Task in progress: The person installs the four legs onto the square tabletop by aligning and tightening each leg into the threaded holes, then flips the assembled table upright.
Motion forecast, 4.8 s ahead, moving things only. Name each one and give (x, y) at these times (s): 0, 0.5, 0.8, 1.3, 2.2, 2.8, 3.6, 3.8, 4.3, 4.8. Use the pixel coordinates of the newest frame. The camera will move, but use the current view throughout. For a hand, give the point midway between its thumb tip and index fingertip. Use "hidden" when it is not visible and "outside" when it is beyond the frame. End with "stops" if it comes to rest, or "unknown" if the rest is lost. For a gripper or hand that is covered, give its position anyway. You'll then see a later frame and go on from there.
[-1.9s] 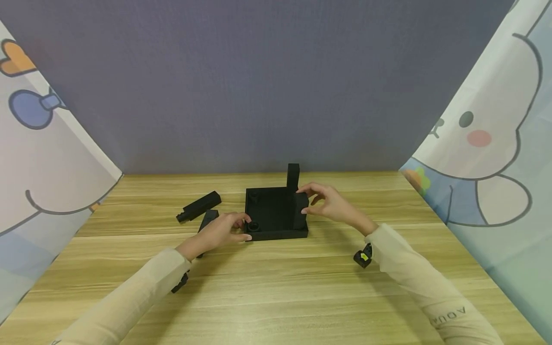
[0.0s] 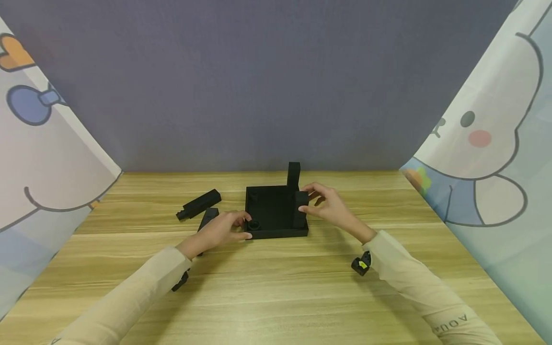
left hand: (249, 233) (249, 233) (249, 233) (248, 231) (224, 216) (211, 215) stops

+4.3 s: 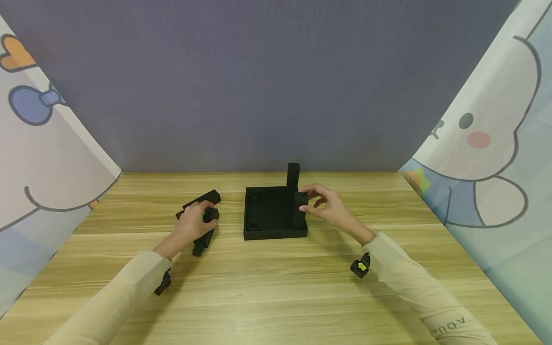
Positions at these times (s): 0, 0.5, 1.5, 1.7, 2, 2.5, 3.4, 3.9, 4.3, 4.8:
black square table leg: (205, 232) (202, 230) (213, 218) (216, 214) (218, 206) (224, 195) (237, 178) (246, 175) (251, 175) (252, 177)
left hand: (210, 216) (207, 214) (214, 202) (215, 198) (217, 191) (222, 180) (235, 166) (243, 161) (248, 162) (249, 165)

